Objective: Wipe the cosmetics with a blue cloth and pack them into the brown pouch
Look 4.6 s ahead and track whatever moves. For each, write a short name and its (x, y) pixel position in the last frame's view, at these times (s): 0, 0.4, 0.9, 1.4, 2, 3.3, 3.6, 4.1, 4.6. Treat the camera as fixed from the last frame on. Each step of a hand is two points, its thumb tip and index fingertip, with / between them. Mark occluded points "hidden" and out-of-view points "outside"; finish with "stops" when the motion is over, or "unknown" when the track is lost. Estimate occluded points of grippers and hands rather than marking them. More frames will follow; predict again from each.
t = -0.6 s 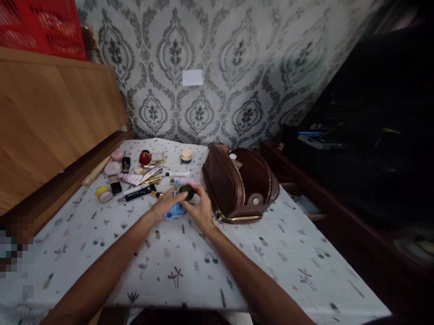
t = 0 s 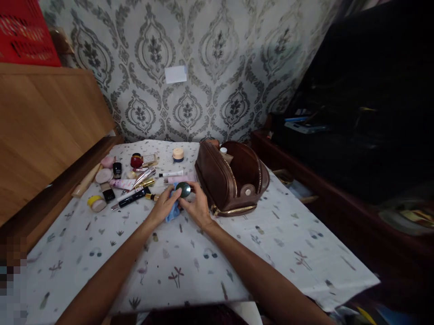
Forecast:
blue cloth: (174, 208) (177, 190) (175, 197) (175, 198) (183, 205) (176, 206) stops
green jar with dark lid: (184, 190) (188, 193) (187, 190) (188, 188) (189, 185) (206, 163) (231, 147) (237, 152) hidden
left hand: (181, 189)/(182, 190) (181, 192)/(186, 185) (184, 194)/(181, 183) (186, 198)/(183, 198) (189, 207)/(185, 193) (213, 166)/(205, 156) (237, 151)/(231, 140) (238, 154)/(233, 150) (226, 169)/(226, 162)
right hand: (180, 196)/(183, 184) (179, 196)/(182, 187) (180, 190)/(183, 187) (180, 190)/(185, 184) (182, 189)/(187, 178) (228, 149)/(228, 148) (225, 153)/(224, 150) (230, 146)/(229, 146) (234, 141)/(231, 143)

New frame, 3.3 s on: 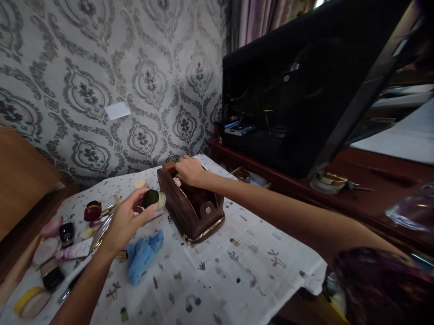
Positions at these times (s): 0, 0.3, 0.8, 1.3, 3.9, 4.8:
green jar with dark lid: (153, 200) (172, 177) (184, 175) hidden hidden hidden
left hand: (158, 202)/(153, 191) (176, 180)/(172, 169) (184, 178)/(182, 173) (186, 191)/(184, 183) (178, 163)/(182, 162) (111, 274)/(115, 261)
right hand: (178, 173)/(179, 171) (180, 176)/(179, 172) (182, 167)/(182, 167) (183, 163)/(182, 164) (188, 185)/(189, 191) (191, 283)/(190, 286)

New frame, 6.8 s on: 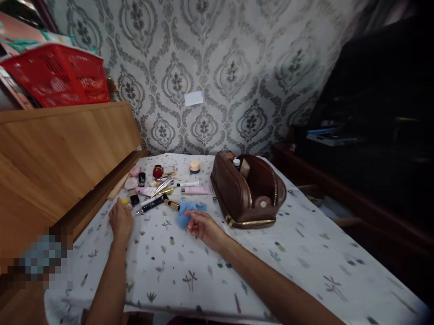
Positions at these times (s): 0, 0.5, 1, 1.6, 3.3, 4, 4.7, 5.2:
blue cloth: (188, 212) (188, 212) (188, 212) (193, 215) (180, 206) (189, 221) (187, 218) (191, 221)
pink jar with yellow lid: (125, 203) (132, 206) (160, 207) (191, 215) (191, 210) (197, 214) stops
left hand: (126, 205)/(119, 199) (137, 206)/(131, 202) (166, 210)/(160, 198) (196, 223)/(190, 201) (191, 205)/(189, 201) (199, 221)/(195, 204) (198, 218)/(195, 209) (198, 223)/(195, 206)
right hand: (190, 214)/(185, 214) (196, 207)/(191, 209) (192, 214)/(190, 209) (193, 218)/(193, 207) (195, 212)/(196, 203) (201, 203)/(199, 210) (198, 206)/(198, 212) (199, 202)/(199, 213)

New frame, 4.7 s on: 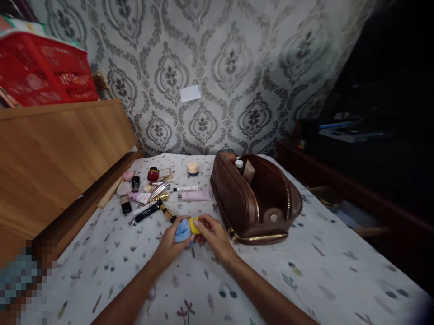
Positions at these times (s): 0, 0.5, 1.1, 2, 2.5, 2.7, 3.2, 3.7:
blue cloth: (182, 231) (186, 234) (181, 229) (187, 233) (185, 234) (180, 229) (246, 207) (246, 216)
pink jar with yellow lid: (193, 226) (196, 225) (193, 221) (198, 224) (198, 227) (194, 226) (288, 178) (248, 175)
left hand: (194, 234)/(191, 221) (195, 238)/(190, 217) (191, 230)/(189, 227) (197, 235)/(192, 224) (194, 233)/(191, 224) (189, 228)/(186, 221) (228, 206)/(251, 193) (226, 208)/(255, 198)
right hand: (193, 219)/(194, 225) (194, 215)/(196, 226) (194, 223)/(192, 213) (200, 222)/(197, 222) (197, 215)/(198, 224) (190, 227)/(195, 219) (289, 185)/(285, 170) (246, 181)/(244, 170)

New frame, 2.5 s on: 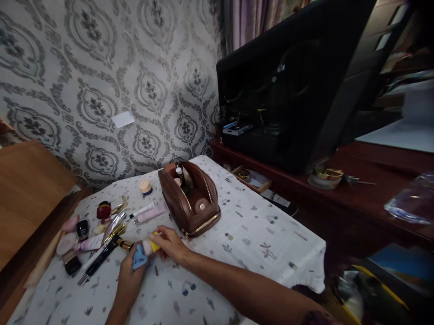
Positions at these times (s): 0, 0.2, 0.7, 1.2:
blue cloth: (139, 257) (131, 257) (173, 210) (173, 219)
pink jar with yellow lid: (152, 245) (147, 246) (182, 181) (179, 182)
left hand: (149, 252)/(147, 245) (143, 250)/(142, 244) (167, 213)/(180, 196) (167, 216)/(181, 199)
right hand: (145, 234)/(152, 241) (142, 249)/(149, 238) (181, 186)/(183, 175) (178, 187)/(176, 179)

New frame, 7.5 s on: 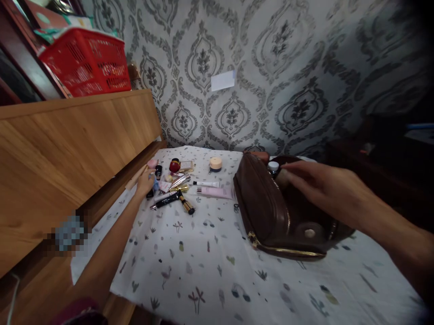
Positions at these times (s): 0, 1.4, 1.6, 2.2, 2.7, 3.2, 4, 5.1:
square foundation bottle with black cap: (150, 192) (150, 192) (150, 192) (150, 192) (150, 192) (150, 192) (138, 184) (136, 177)
left hand: (153, 174)/(156, 170) (163, 168)/(161, 167) (159, 171)/(156, 168) (171, 173)/(174, 170) (172, 182)/(178, 179) (176, 196)/(186, 189) (135, 188)/(139, 191) (162, 161)/(161, 156)
right hand: (287, 175)/(277, 171) (191, 231)/(184, 228) stops

